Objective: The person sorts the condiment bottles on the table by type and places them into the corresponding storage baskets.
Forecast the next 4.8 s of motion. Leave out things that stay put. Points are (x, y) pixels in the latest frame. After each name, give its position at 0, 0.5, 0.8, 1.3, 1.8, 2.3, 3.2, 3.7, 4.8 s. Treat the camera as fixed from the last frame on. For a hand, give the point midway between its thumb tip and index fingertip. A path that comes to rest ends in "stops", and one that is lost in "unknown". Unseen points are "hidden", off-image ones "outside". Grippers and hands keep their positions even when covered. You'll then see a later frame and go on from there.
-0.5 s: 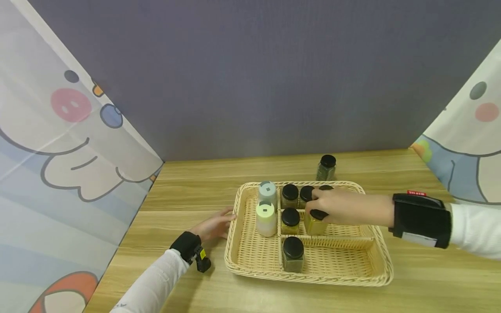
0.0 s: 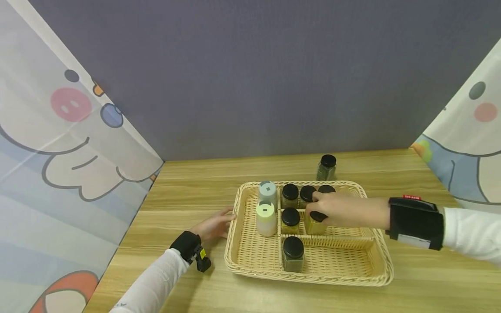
right hand: (318, 225) (315, 227) (315, 228) (312, 229) (312, 232) (311, 232) (310, 228) (311, 200) (324, 157)

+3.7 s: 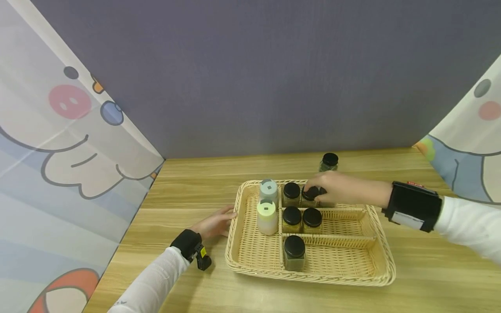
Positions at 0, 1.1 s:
right hand: (313, 199) (327, 156)

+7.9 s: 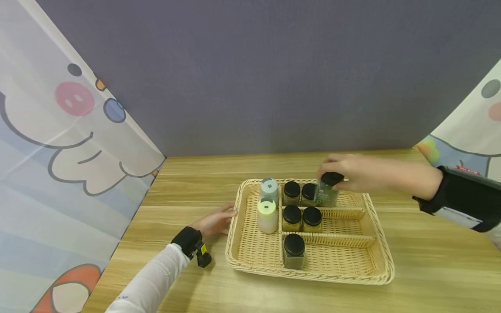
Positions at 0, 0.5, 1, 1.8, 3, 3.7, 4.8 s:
black-lidded jar of green herbs: hidden (327, 205) (329, 225) (325, 241) (320, 252) (317, 252) (315, 252)

